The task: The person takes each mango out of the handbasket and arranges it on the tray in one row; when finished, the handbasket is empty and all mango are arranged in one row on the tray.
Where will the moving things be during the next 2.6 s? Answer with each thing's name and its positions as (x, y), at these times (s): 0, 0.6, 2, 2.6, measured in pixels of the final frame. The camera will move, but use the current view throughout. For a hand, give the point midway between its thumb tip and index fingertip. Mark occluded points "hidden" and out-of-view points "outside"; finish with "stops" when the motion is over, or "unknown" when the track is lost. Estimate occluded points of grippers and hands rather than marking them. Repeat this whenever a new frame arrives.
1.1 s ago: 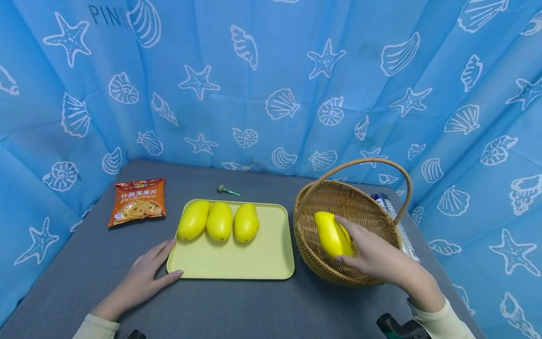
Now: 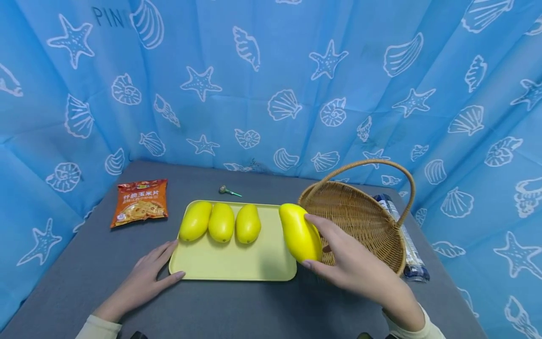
yellow mango: (300, 233) (270, 234) (270, 228) (272, 221)
right hand: (309, 240) (277, 240) (277, 232) (278, 226)

